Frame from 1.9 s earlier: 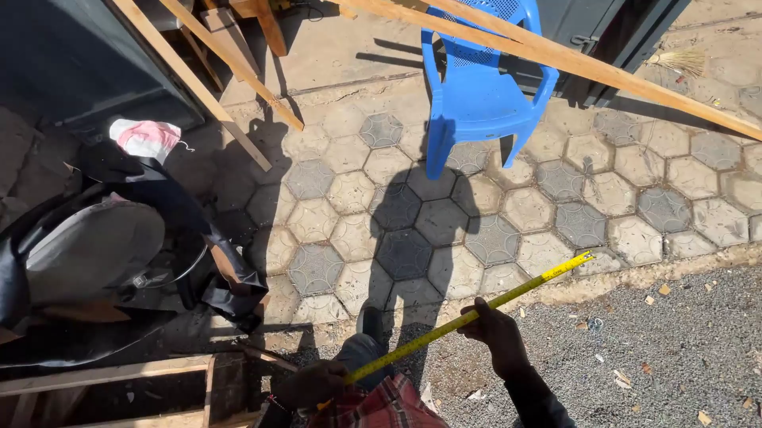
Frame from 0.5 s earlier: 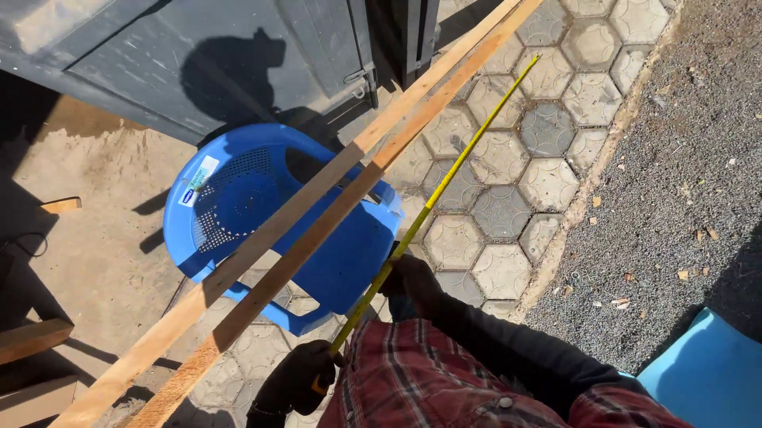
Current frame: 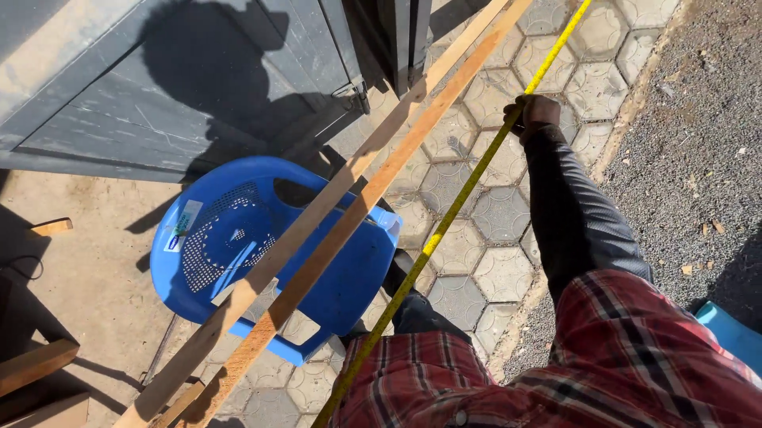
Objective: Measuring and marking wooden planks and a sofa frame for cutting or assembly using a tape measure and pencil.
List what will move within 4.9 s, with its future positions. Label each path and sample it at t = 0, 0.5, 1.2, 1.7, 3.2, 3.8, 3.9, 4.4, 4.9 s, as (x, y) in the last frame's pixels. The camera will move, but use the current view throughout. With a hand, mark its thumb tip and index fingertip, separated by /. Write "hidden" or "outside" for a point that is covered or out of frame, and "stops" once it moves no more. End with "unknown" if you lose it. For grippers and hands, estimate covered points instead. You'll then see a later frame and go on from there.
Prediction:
yellow tape measure: (326, 416) (300, 377) (316, 335) (320, 328) (329, 324) (302, 324) (285, 341) (237, 390) (242, 379)
right hand: (514, 96)/(515, 97) (469, 121)/(462, 116) (464, 122)/(453, 120) (462, 119)/(460, 109) (471, 121)/(466, 109) (440, 177)/(440, 172) (446, 233)/(443, 229) unknown

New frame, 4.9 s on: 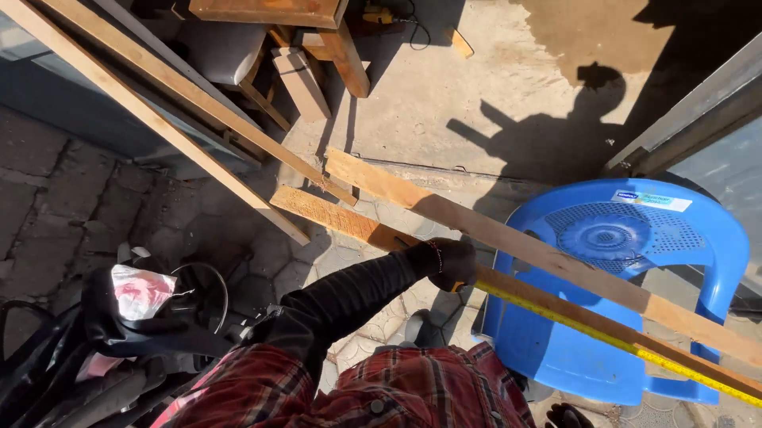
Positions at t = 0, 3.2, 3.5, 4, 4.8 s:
yellow tape measure: (460, 278) hidden (434, 249) (432, 252) (435, 238)
red pencil: hidden (342, 34) (305, 127) (458, 227) (470, 236)
left hand: (466, 288)/(471, 279) (320, 37)/(337, 48) (292, 136)/(295, 145) (450, 232)/(434, 230) (459, 250)/(454, 252)
right hand: (563, 383)/(548, 376) (501, 221)/(521, 239) (439, 233)/(457, 253) (412, 230)/(447, 250) (448, 248)/(457, 237)

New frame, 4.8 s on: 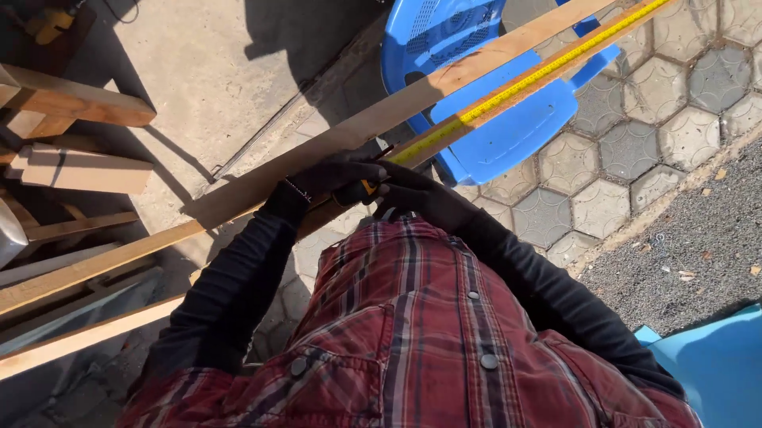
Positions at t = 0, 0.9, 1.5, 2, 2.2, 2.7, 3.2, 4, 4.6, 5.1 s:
yellow tape measure: (361, 188) (332, 204) (341, 206) (345, 205) (346, 203) (347, 203) (346, 204) (351, 200) stops
red pencil: (381, 155) (501, 129) (525, 106) (532, 103) (530, 105) (530, 109) (526, 126) (522, 151) (528, 136) (522, 95)
left hand: (387, 175)/(385, 179) (345, 192)/(341, 196) (353, 190)/(342, 202) (350, 193)/(346, 201) (348, 194)/(345, 206) (350, 192)/(348, 196) (352, 201)/(348, 195) (354, 194)/(353, 193) (355, 193)/(355, 191) (354, 188)/(354, 196)
right hand: (380, 186)/(373, 166) (479, 132)/(483, 125) (494, 118)/(494, 113) (498, 114)/(500, 108) (497, 115)/(501, 109) (498, 117)/(503, 111) (499, 126)/(499, 119) (493, 134)/(488, 131) (501, 116)/(486, 120) (491, 112)/(493, 106)

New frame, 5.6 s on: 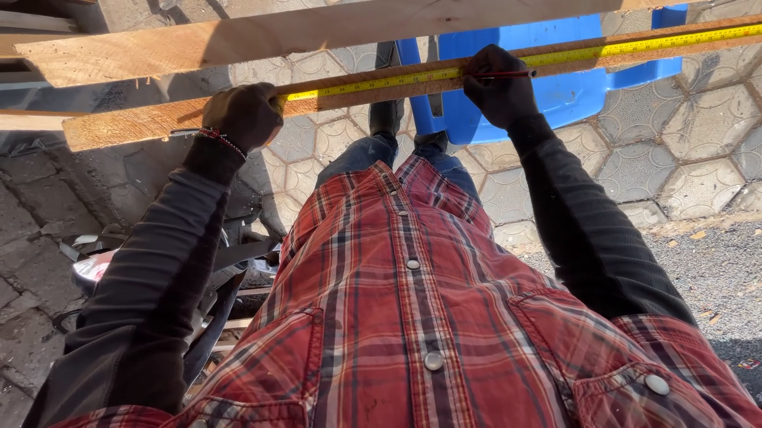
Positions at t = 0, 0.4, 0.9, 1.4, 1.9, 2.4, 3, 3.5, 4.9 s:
yellow tape measure: (272, 105) (271, 102) (273, 108) (270, 105) (271, 107) (269, 110) (259, 183) (293, 206) (264, 258)
red pencil: (500, 75) (503, 75) (499, 77) (500, 76) (500, 75) (493, 114) (671, 172) (710, 307) (515, 266)
left hand: (277, 95)/(279, 97) (276, 93)/(278, 95) (276, 103)/(281, 102) (274, 98)/(278, 98) (274, 100)/(279, 99) (276, 101)/(287, 96) (275, 166)/(283, 173) (317, 179)/(315, 188) unknown
right hand: (466, 78)/(470, 74) (464, 77)/(469, 72) (464, 86)/(468, 83) (464, 82)/(468, 78) (464, 82)/(466, 79) (461, 121)/(448, 118) (676, 120)/(661, 119) (735, 267)/(725, 257) (503, 246)/(501, 241)

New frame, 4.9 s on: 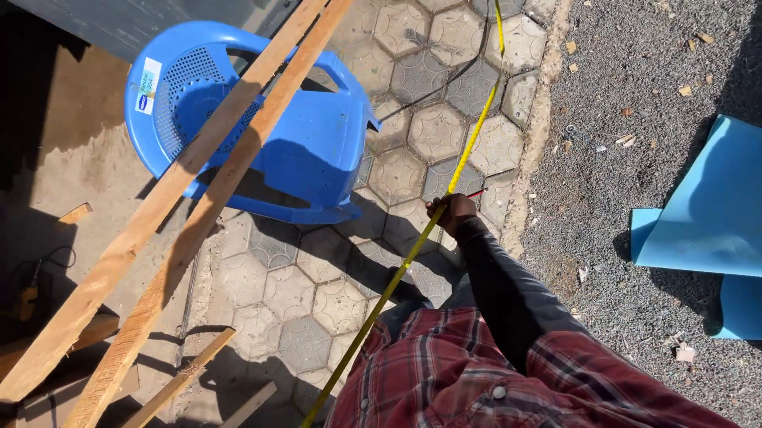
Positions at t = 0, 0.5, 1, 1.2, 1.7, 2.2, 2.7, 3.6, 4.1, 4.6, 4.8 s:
yellow tape measure: (310, 418) (415, 313) (447, 341) (457, 382) outside outside outside outside (229, 419) (201, 377) (189, 310)
red pencil: (470, 195) (547, 183) (560, 308) (541, 351) (588, 383) (600, 380) (630, 414) (573, 328) (498, 149) (411, 7) (359, 33)
right hand: (442, 198)/(440, 198) (512, 188)/(503, 189) (523, 312)/(517, 315) (516, 359)/(510, 360) (554, 381)/(550, 384) (579, 387)/(573, 387) (601, 412)/(594, 405) (546, 314)/(537, 315) (463, 143)/(459, 143) (378, 11)/(365, 21) (331, 36)/(320, 45)

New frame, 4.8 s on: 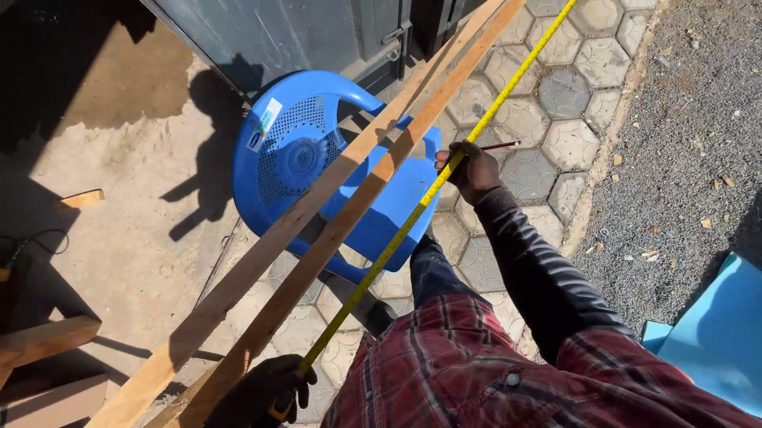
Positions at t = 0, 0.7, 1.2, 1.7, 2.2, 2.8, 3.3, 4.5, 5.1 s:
yellow tape measure: (283, 399) (405, 165) (348, 201) (346, 202) (355, 188) (361, 187) (362, 188) (264, 281) (246, 302)
red pencil: (494, 146) (470, 88) (484, 25) outside outside outside outside (417, 119) (334, 166)
left hand: (304, 376)/(314, 380) (415, 138)/(423, 152) (365, 173)/(375, 191) (352, 193)/(362, 211) (366, 170)/(374, 186) (375, 164)/(382, 178) (374, 169)/(384, 183) (269, 251)/(272, 268) (252, 275)/(242, 296)
right hand: (464, 140)/(451, 145) (439, 88)/(434, 92) (455, 29)/(450, 31) (478, 0)/(473, 2) outside (495, 10)/(489, 6) (492, 12)/(487, 9) (396, 143)/(387, 152) (316, 191)/(311, 186)

